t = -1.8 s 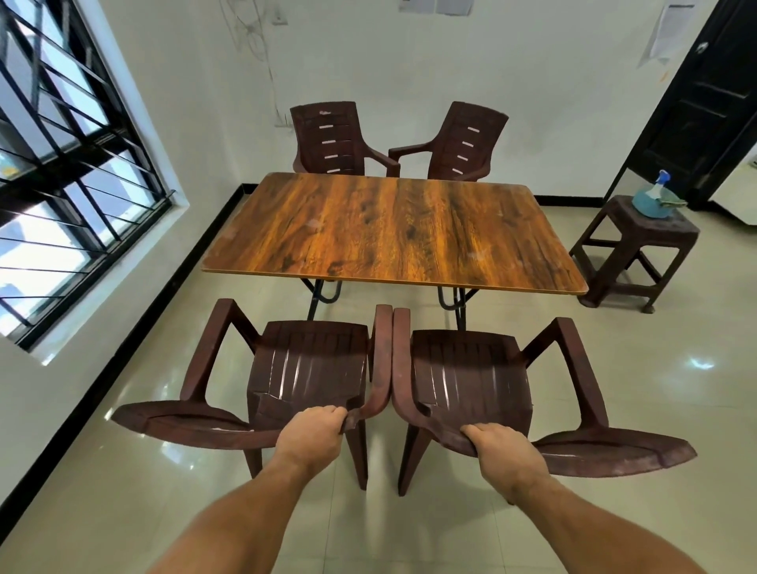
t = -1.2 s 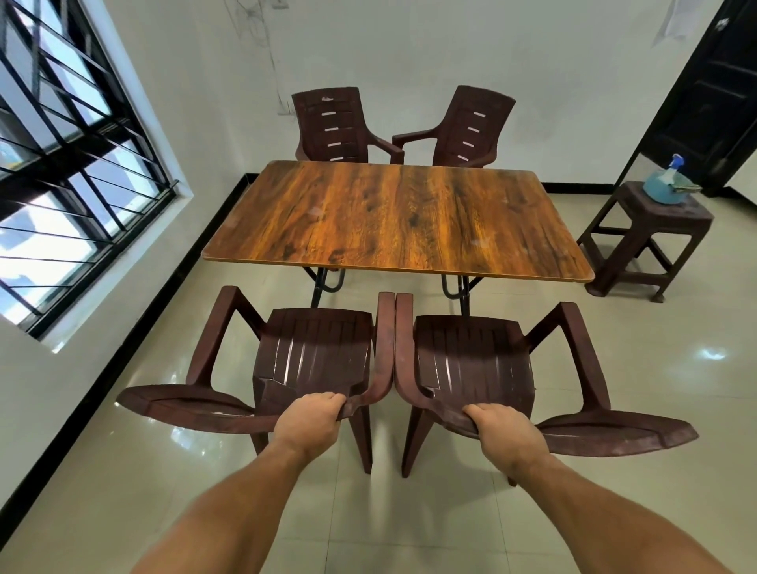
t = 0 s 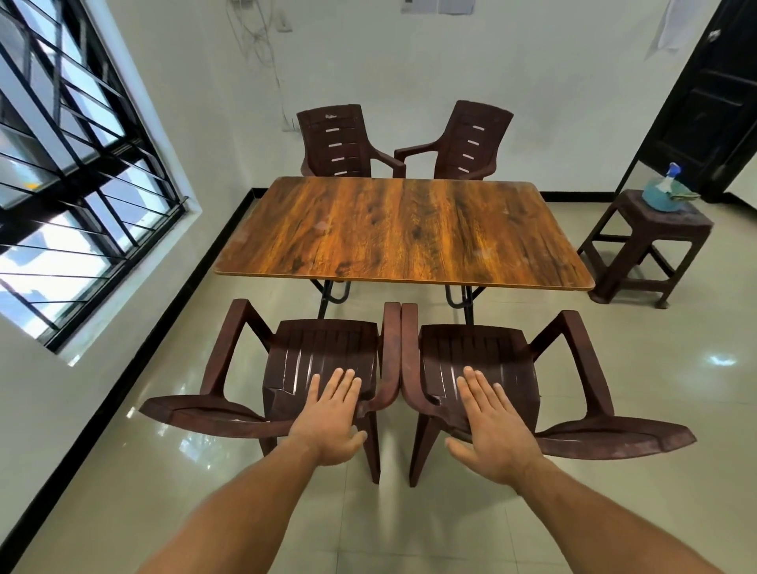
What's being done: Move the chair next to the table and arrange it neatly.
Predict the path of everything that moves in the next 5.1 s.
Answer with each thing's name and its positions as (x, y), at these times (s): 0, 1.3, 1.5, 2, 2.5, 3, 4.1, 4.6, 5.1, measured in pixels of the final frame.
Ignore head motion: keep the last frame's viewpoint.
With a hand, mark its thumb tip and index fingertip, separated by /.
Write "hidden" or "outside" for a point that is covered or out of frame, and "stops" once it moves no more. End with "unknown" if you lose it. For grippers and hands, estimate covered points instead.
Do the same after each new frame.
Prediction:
maroon plastic armchair: (339, 157) (339, 157) (339, 157) (339, 157) (339, 157) (339, 157) (351, 169) (348, 182) (334, 186)
left hand: (364, 424)/(357, 374) (138, 327)/(150, 310) (153, 286)/(163, 275) (209, 223)/(221, 217) (235, 179)/(248, 175) (270, 151)/(278, 149) (334, 100)/(342, 103) (343, 106)/(352, 111) (334, 105)/(341, 112)
right hand: (445, 432)/(461, 374) (163, 312)/(182, 293) (177, 280)/(197, 267) (217, 219)/(234, 213) (242, 179)/(258, 176) (280, 155)/(293, 154) (324, 104)/(338, 107) (334, 104)/(343, 112) (322, 100)/(322, 108)

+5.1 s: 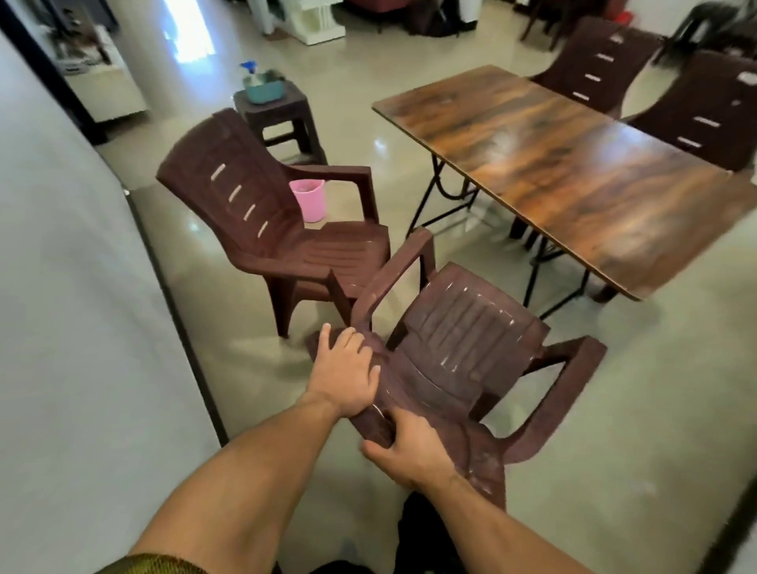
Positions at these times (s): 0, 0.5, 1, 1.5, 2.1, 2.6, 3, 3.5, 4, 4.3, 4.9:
maroon plastic armchair: (444, 373) (505, 350) (507, 337) stops
maroon plastic armchair: (290, 243) (290, 243) (290, 243) (290, 243) (296, 242) (302, 246) (296, 248) (330, 223) (351, 201) (368, 211) (378, 216)
left hand: (378, 363)/(368, 351) (418, 304)/(425, 285) (398, 253)/(402, 236) (273, 203)/(281, 190) (187, 141)/(192, 134) (216, 143)/(219, 148) (214, 157)/(225, 161) (241, 152)/(248, 164) (283, 146)/(287, 149) (282, 131)/(293, 139) (292, 147)/(298, 149)
right hand: (362, 443)/(380, 433) (416, 315)/(431, 301) (395, 260)/(413, 241) (276, 208)/(305, 191) (153, 157)/(191, 154) (163, 150)/(209, 149) (177, 148)/(196, 150) (218, 155)/(231, 158) (314, 152)/(324, 153) (281, 149)/(297, 152) (307, 160)/(324, 163)

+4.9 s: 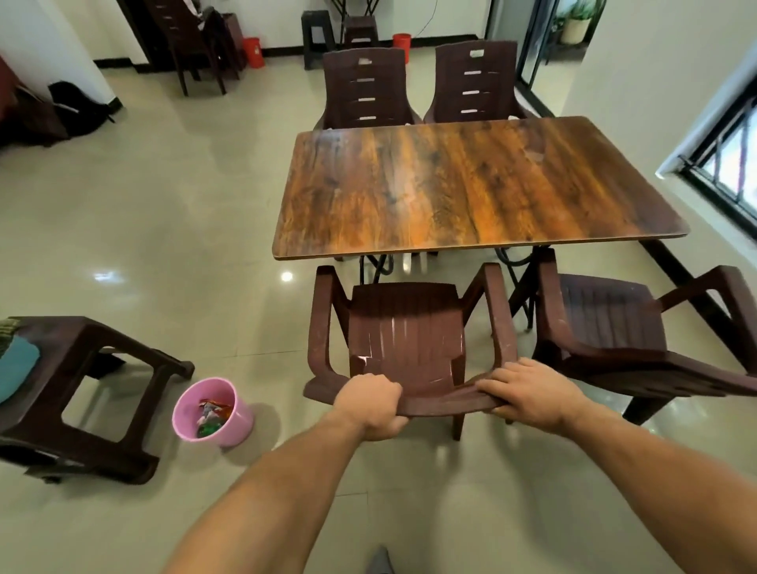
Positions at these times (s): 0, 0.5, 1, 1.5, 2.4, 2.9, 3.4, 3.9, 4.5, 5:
maroon plastic armchair: (621, 343) (621, 343) (621, 343) (621, 343) (617, 356) (595, 351) (591, 352) (578, 342) stops
left hand: (403, 414)/(387, 403) (419, 413)/(419, 401) (435, 413)/(428, 392) (605, 378)/(573, 340) outside/(746, 395) outside outside (736, 394)/(724, 386) (740, 397)/(725, 391) (728, 396)/(713, 392)
right hand: (485, 409)/(473, 385) (518, 384)/(503, 381) (520, 383)/(495, 369) (623, 373)/(615, 330) outside outside outside outside outside outside

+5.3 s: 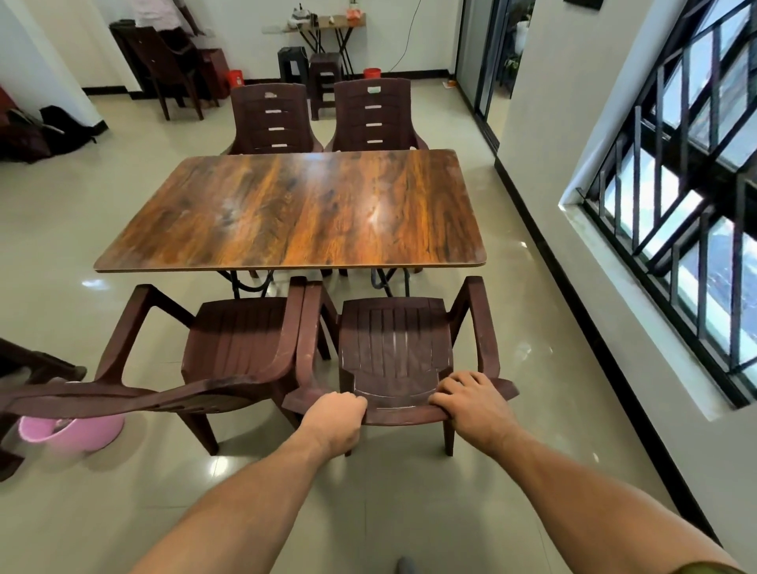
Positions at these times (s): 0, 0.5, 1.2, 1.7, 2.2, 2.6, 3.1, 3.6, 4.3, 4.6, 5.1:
left hand: (351, 413)/(357, 410) (336, 406)/(347, 399) (340, 415)/(347, 412) (309, 384)/(306, 351) (116, 395)/(121, 389) (87, 403)/(79, 407) (57, 424)/(62, 418) (75, 430)/(88, 420) (66, 425)/(91, 416) (69, 421)/(95, 412) (110, 426)/(120, 414)
right hand: (439, 407)/(426, 397) (428, 391)/(415, 386) (423, 412)/(414, 389) (296, 381)/(308, 349) (111, 397)/(151, 384) (128, 405)/(148, 392) (111, 412)/(112, 399) (150, 407)/(152, 395) (154, 412)/(152, 393) (156, 412)/(155, 390) (224, 412)/(235, 372)

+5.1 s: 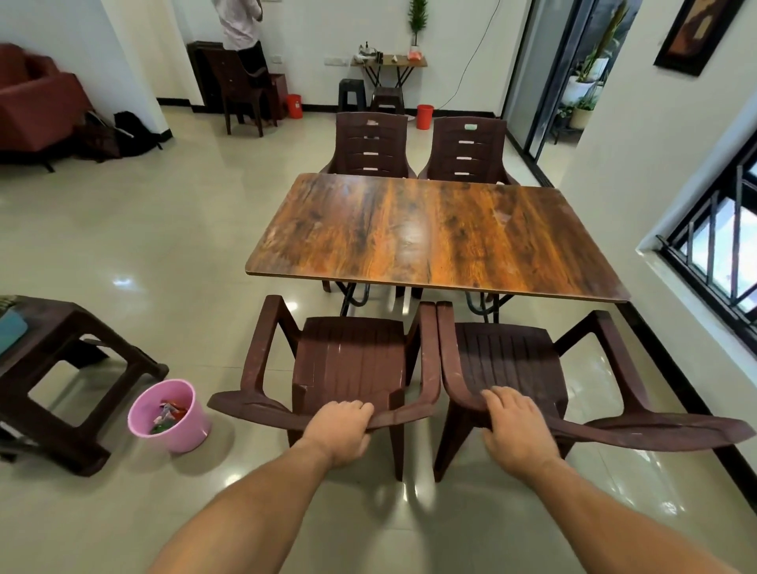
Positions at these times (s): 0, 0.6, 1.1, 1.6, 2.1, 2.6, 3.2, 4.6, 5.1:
left hand: (371, 428)/(368, 417) (416, 411)/(419, 411) (418, 410)/(422, 406) (416, 415)/(422, 407) (441, 413)/(417, 396) (423, 411)/(403, 417) (279, 401)/(273, 394) (258, 255)/(269, 248) (279, 212)/(296, 213)
right hand: (483, 425)/(481, 386) (546, 425)/(529, 406) (546, 425)/(528, 407) (550, 429)/(530, 410) (518, 422)/(520, 388) (515, 417)/(516, 393) (309, 401)/(326, 372) (269, 260)/(290, 258) (272, 228)/(280, 244)

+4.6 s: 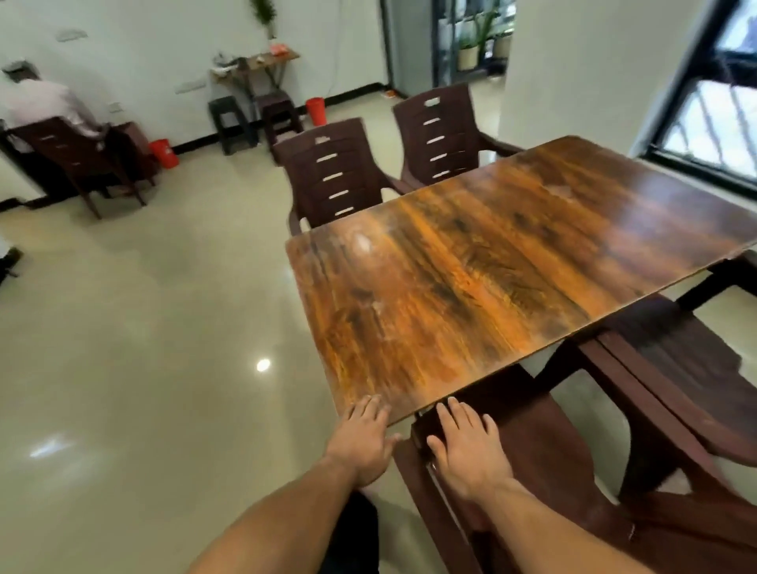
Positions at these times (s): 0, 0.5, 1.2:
left hand: (398, 428)/(387, 399) (334, 324)/(345, 310) (297, 306)/(315, 299)
right hand: (431, 430)/(440, 401) (342, 355)/(358, 367) (308, 327)/(338, 333)

